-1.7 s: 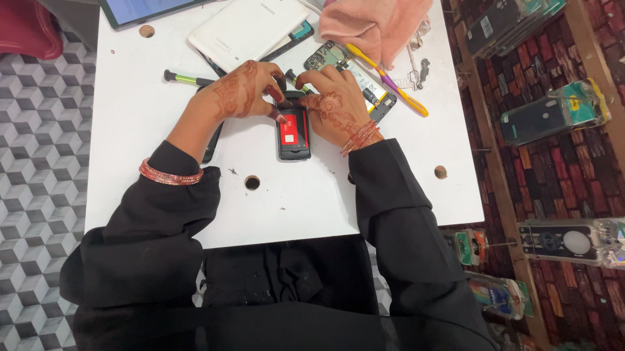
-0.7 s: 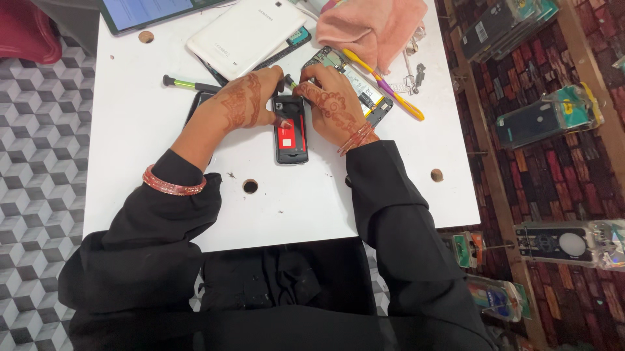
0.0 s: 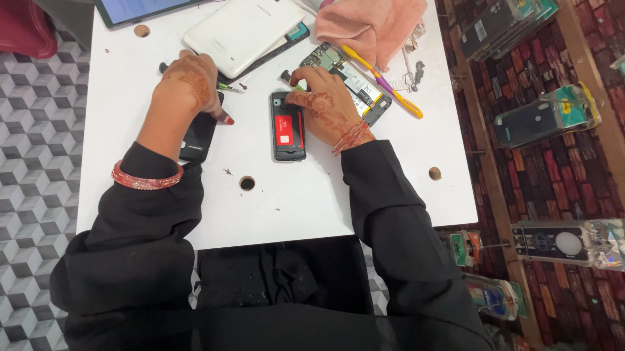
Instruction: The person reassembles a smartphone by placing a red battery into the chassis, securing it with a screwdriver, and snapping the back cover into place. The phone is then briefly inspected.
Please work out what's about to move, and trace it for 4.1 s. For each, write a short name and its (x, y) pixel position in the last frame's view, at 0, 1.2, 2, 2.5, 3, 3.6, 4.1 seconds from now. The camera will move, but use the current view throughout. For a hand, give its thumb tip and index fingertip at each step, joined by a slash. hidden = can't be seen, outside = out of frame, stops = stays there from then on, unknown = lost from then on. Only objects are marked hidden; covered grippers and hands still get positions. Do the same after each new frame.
glossy black phone back cover: (199, 132) (294, 95) (295, 133) (294, 132) (291, 129) stops
left hand: (230, 124)/(194, 74) (281, 59)/(276, 84) (280, 137)/(272, 86) (281, 134)/(269, 84) (282, 131)/(271, 86) (282, 132)/(275, 87) (291, 135)/(278, 88)
right hand: (306, 105)/(287, 105) (313, 85)/(319, 71) (288, 90)/(289, 75) (287, 104)/(284, 86) (307, 102)/(291, 86) (309, 122)/(289, 88) (311, 122)/(291, 88)

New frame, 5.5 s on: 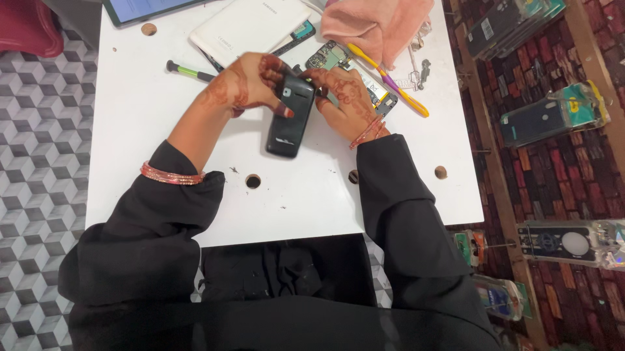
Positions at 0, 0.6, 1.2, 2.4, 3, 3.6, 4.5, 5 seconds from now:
black phone body with red battery: (290, 117) (317, 80) (318, 74) (323, 75) (323, 59) (331, 63) (325, 68) (325, 68)
glossy black phone back cover: (290, 117) (318, 80) (320, 76) (324, 77) (324, 61) (331, 64) (324, 69) (325, 69)
left hand: (288, 116)/(293, 83) (314, 118)/(307, 103) (314, 105)/(301, 97) (314, 93)/(309, 84) (302, 75)/(290, 57) (289, 47)/(295, 54) (287, 48)/(291, 61) (287, 54)/(288, 61)
right hand: (321, 102)/(306, 79) (336, 68)/(332, 62) (338, 68)/(337, 55) (344, 65)/(344, 60) (336, 61)/(356, 36) (340, 58)/(362, 35) (333, 64)/(352, 41) (332, 63)/(353, 40)

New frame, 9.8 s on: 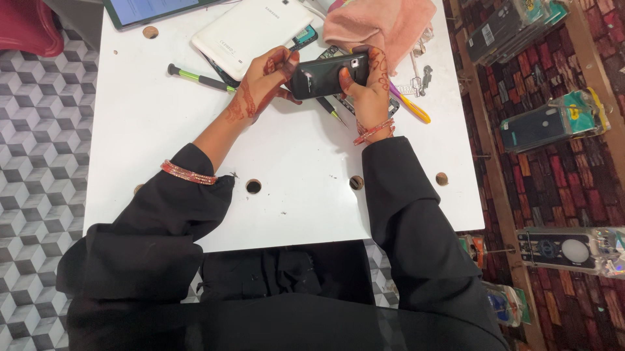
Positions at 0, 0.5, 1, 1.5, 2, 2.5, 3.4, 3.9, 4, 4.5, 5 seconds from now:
black phone body with red battery: (330, 75) (328, 70) (327, 72) (329, 73) (330, 70) (329, 72) (328, 72) (328, 72) (328, 72) (329, 72) (308, 94)
glossy black phone back cover: (330, 76) (328, 72) (327, 74) (329, 75) (330, 72) (329, 73) (328, 73) (328, 73) (328, 73) (329, 73) (309, 97)
left hand: (299, 58)/(292, 69) (313, 89)/(296, 68) (313, 90)/(293, 72) (313, 93)/(293, 72) (290, 54)/(299, 63) (288, 60)/(297, 61) (286, 59)/(295, 60) (287, 56)/(295, 65) (287, 56)/(296, 64) (287, 58)/(296, 60) (306, 70)/(311, 90)
right hand: (341, 70)/(355, 51) (338, 68)/(356, 48) (330, 73)/(354, 49) (334, 77)/(352, 53) (335, 68)/(351, 51) (335, 69)/(350, 56) (331, 71)/(351, 56) (330, 70)/(350, 56) (330, 71)/(350, 57) (331, 71)/(351, 56) (312, 100)/(329, 68)

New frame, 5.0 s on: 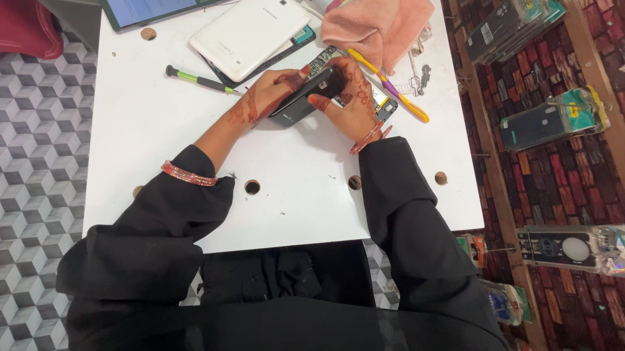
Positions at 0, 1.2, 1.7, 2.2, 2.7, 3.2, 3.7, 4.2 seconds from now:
black phone body with red battery: (307, 95) (305, 101) (309, 97) (312, 100) (316, 97) (316, 83) (315, 90) (309, 85)
glossy black phone back cover: (308, 98) (306, 104) (310, 100) (312, 103) (316, 99) (317, 85) (316, 92) (311, 87)
left hand: (303, 70)/(310, 90) (309, 76)/(321, 99) (311, 73)/(322, 87) (316, 81)/(325, 81) (317, 82)/(326, 87) (331, 100)/(325, 96) (321, 122)/(322, 95) (312, 122)/(315, 97)
right hand: (310, 100)/(327, 69) (323, 93)/(327, 68) (332, 82)/(337, 53) (323, 77)/(337, 64) (322, 78)/(336, 66) (320, 80)/(331, 55) (319, 83)/(331, 63) (311, 110)/(327, 56)

